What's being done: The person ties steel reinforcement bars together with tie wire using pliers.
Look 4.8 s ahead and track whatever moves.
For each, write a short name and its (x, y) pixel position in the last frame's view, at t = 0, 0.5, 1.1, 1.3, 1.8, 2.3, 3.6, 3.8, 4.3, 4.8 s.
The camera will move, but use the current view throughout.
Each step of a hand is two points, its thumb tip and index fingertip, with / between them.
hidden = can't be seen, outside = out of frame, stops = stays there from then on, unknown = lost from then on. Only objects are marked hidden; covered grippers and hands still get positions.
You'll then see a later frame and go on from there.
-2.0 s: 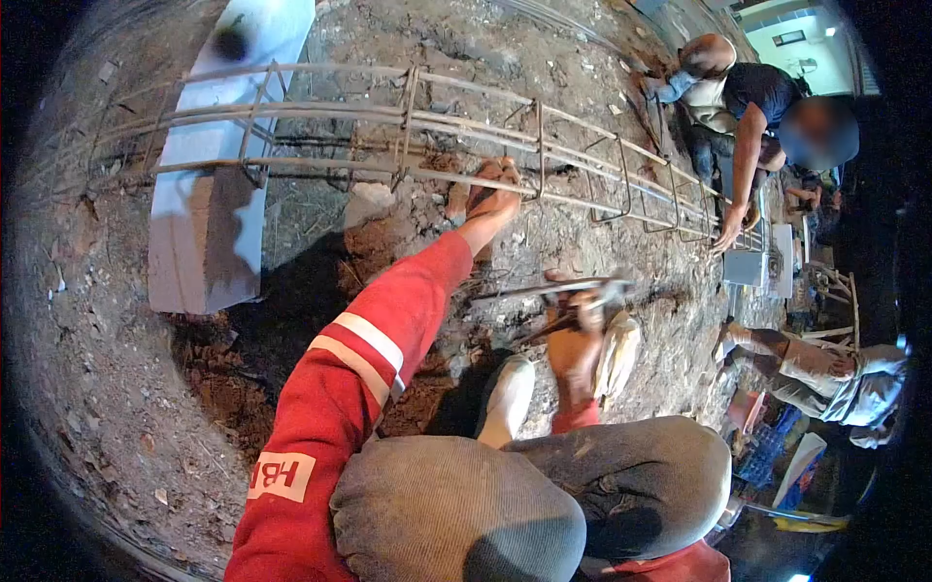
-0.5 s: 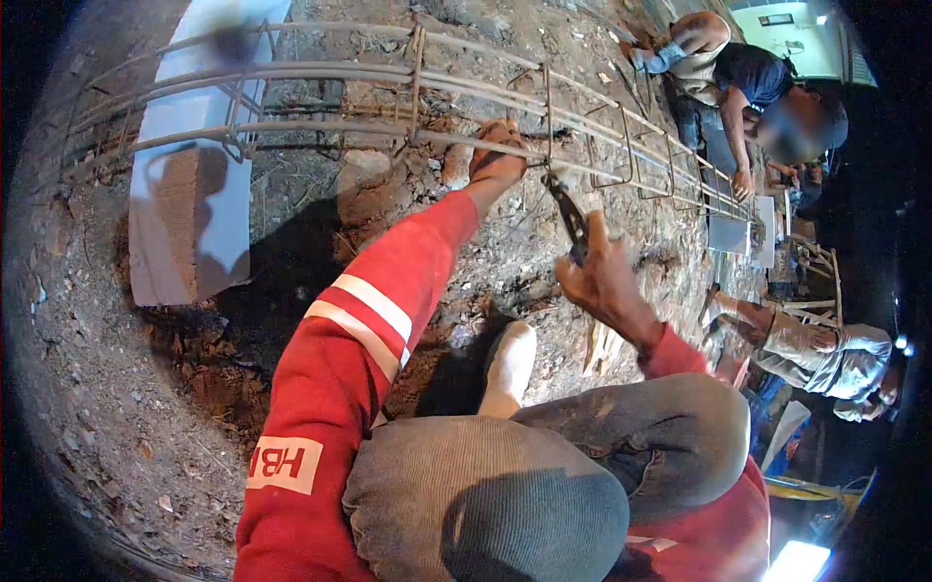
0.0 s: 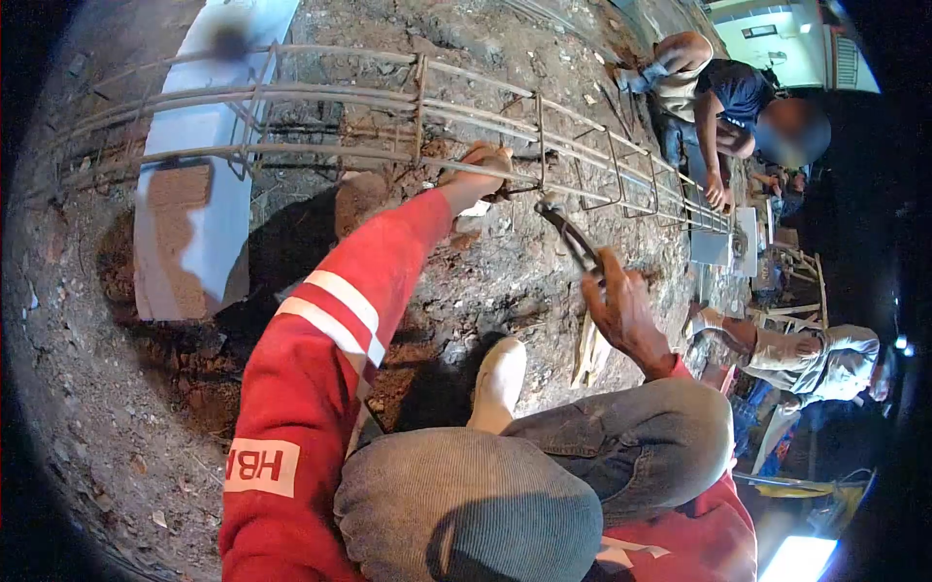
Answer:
long steel pliers: (575, 242) (584, 227) (530, 239) (549, 264) (551, 260) (560, 254) (557, 270) (552, 275) (528, 279) (525, 326)
left hand: (507, 161)/(502, 175) (516, 160)/(513, 167) (518, 170)/(511, 169) (514, 173)/(507, 168) (511, 174)/(506, 172) (506, 197)/(500, 206) (583, 226)/(603, 224) (582, 216)/(582, 229) (543, 246)/(534, 243) (486, 295)/(479, 291)
right hand: (590, 281)/(597, 258) (620, 268)/(611, 233) (507, 257)/(520, 252) (545, 306)/(526, 284) (572, 287)/(533, 319) (564, 299)/(575, 279) (554, 321)/(545, 324) (540, 323)/(530, 317) (528, 341)/(515, 334) (543, 343)/(517, 347)

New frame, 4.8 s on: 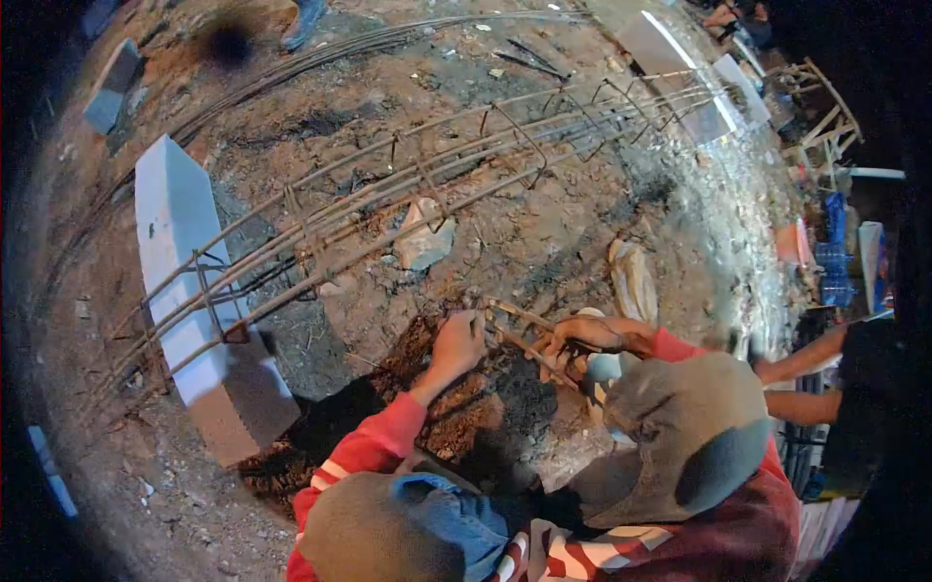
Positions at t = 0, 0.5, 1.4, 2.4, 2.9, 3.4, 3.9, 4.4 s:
long steel pliers: (527, 333) (452, 337) (440, 357) stops
thin tie wire: hidden hidden hidden (601, 233) (555, 220) (512, 210) (517, 192) (518, 187)
left hand: (480, 323)/(474, 322) (410, 318)/(409, 301) (581, 248)/(562, 251) (600, 235)/(587, 251) (602, 194)/(581, 193) (519, 169)/(490, 181) (532, 163)/(504, 177) (510, 172)/(486, 186)
right hand: (549, 341)/(533, 354) (520, 324)/(493, 318) (630, 235)/(623, 223) (621, 235)/(618, 223) (669, 189)/(665, 179) (570, 229)/(554, 231) (530, 196)/(523, 185) (536, 193)/(524, 189)

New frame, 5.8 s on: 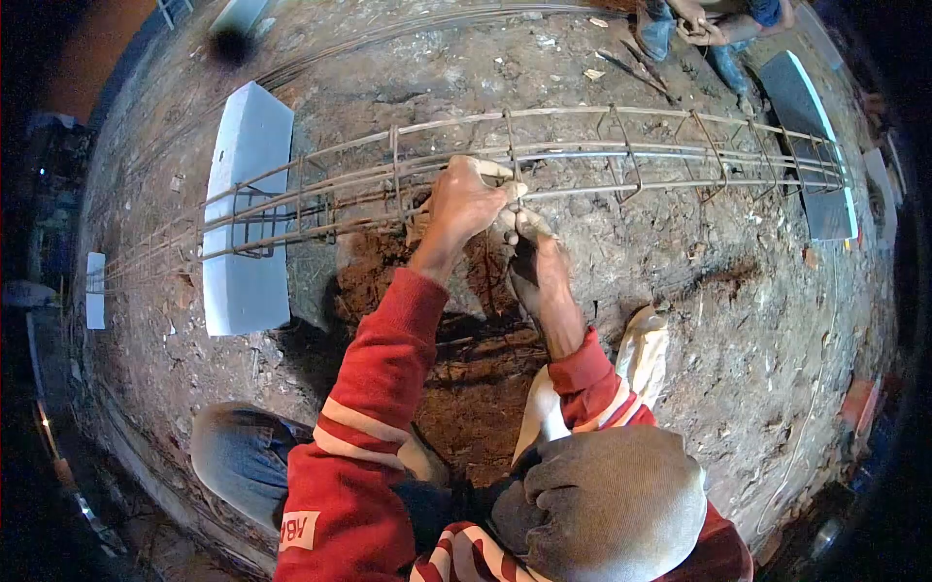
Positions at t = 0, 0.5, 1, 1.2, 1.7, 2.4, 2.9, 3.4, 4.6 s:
thin tie wire: (515, 210) (518, 214) (524, 193) (522, 193) (524, 213) (525, 240) (503, 232) hidden (522, 210)
left hand: (527, 186)/(505, 187) (519, 197)/(505, 192) (527, 206)/(513, 188) (526, 204)/(515, 187) (522, 206)/(512, 195) (513, 211)/(512, 207) (509, 232)/(515, 205) (535, 211)/(503, 176) (512, 181)/(520, 186)
right hand: (523, 219)/(512, 213) (526, 222)/(516, 224) (538, 176)/(539, 164) (533, 175)/(536, 165) (553, 225)/(557, 205) (537, 287)/(538, 264) (512, 265)/(517, 261) (564, 175)/(563, 168) (538, 220)/(524, 226)

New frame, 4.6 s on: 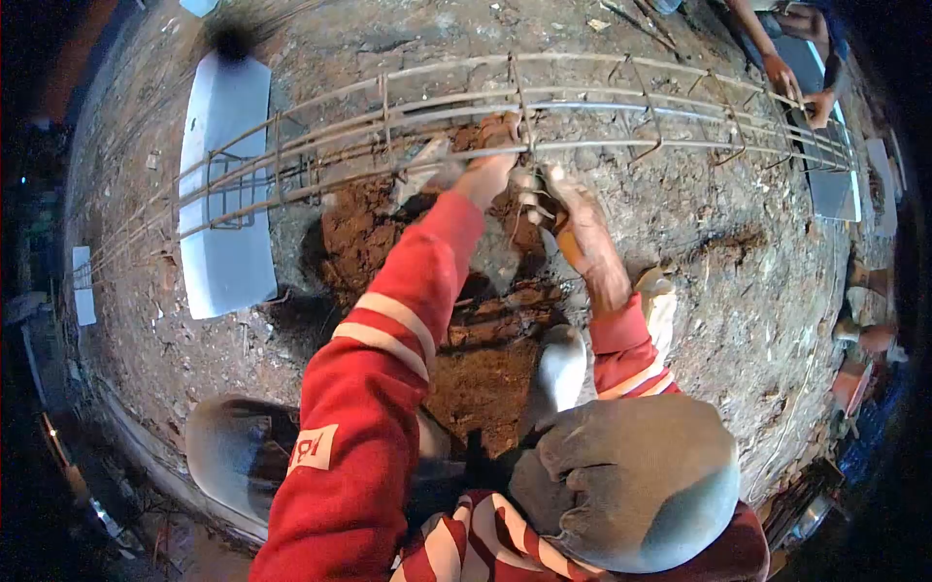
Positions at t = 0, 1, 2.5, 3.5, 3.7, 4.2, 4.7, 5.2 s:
long steel pliers: (488, 306) (418, 317) (583, 200) (544, 212) (546, 235) (579, 227) (572, 220) (570, 221)
left hand: (514, 132)/(522, 137) (485, 169)/(476, 183) (529, 101)/(547, 103) (495, 148)/(503, 134) (510, 180)/(511, 167) (519, 123)/(526, 123) (526, 116)/(530, 121) (526, 107)/(529, 116)
right hand: (549, 175)/(533, 181) (419, 310)/(413, 293) (629, 262)/(627, 242) (535, 252)/(544, 240) (535, 288)/(545, 262) (577, 288)/(593, 267) (597, 280)/(591, 252) (603, 280)/(598, 258)

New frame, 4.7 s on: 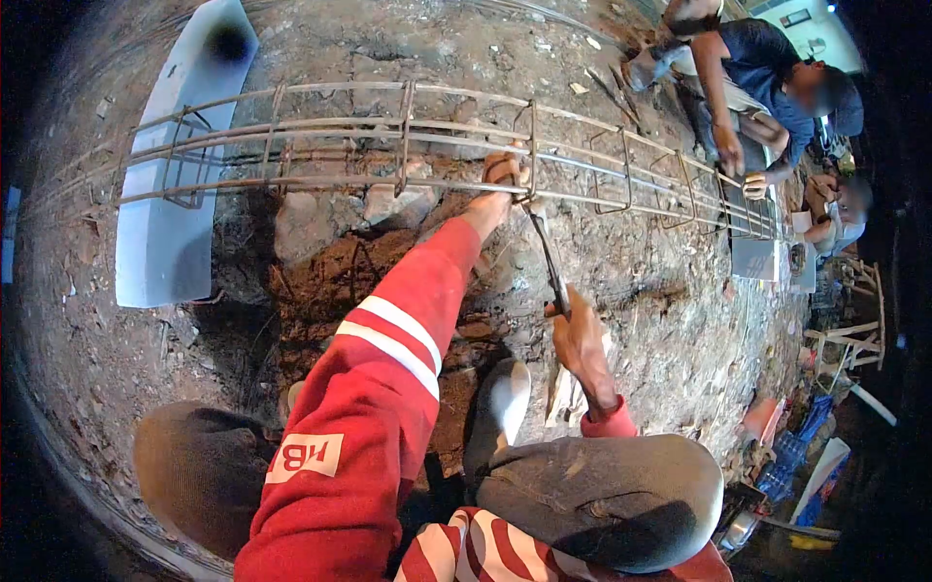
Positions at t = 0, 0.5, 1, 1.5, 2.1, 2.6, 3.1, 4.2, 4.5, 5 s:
long steel pliers: (549, 262) (549, 263) (534, 267) (545, 271) (551, 273) (550, 294) (553, 286) (536, 263) (517, 287) (431, 301)
left hand: (509, 160)/(510, 164) (511, 151)/(510, 160) (498, 153)/(506, 163) (559, 224)/(577, 225) (570, 208)/(584, 223) (565, 199)/(563, 229) (574, 235)/(565, 239) (503, 204)/(485, 209) (549, 224)/(524, 209) (531, 208)/(522, 192)
right hand: (560, 317)/(555, 292) (569, 318)/(565, 299) (512, 306)/(526, 304) (537, 325)/(563, 296) (542, 302)/(562, 312) (545, 321)/(539, 332) (565, 323)/(539, 326) (539, 309)/(528, 298) (533, 333)/(527, 303) (556, 255)/(542, 245)

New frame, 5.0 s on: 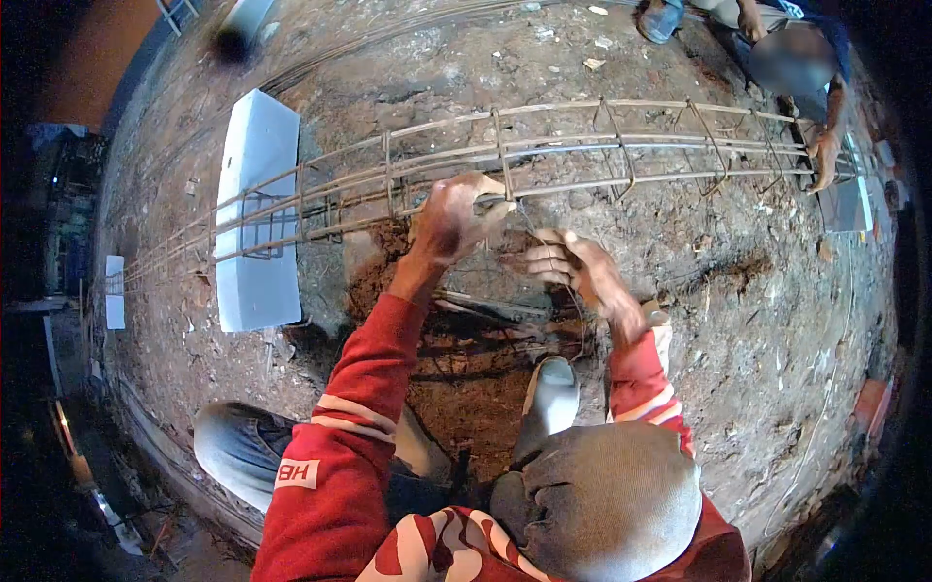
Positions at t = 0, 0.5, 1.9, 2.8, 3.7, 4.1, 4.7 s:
thin tie wire: (546, 240) (510, 206) (515, 218) (519, 216) (517, 218) (510, 207) (517, 206)
left hand: (510, 208)/(499, 195) (509, 205)/(501, 195) (494, 209)/(506, 194) (494, 206)/(505, 192) (509, 195)/(499, 186) (498, 181)/(495, 174) (513, 191)/(500, 178)
right hand: (557, 248)/(546, 239) (551, 190)/(556, 180) (519, 248)/(530, 232) (540, 235)/(537, 223) (525, 244)/(526, 249) (520, 215)/(515, 220) (510, 229)/(517, 229)

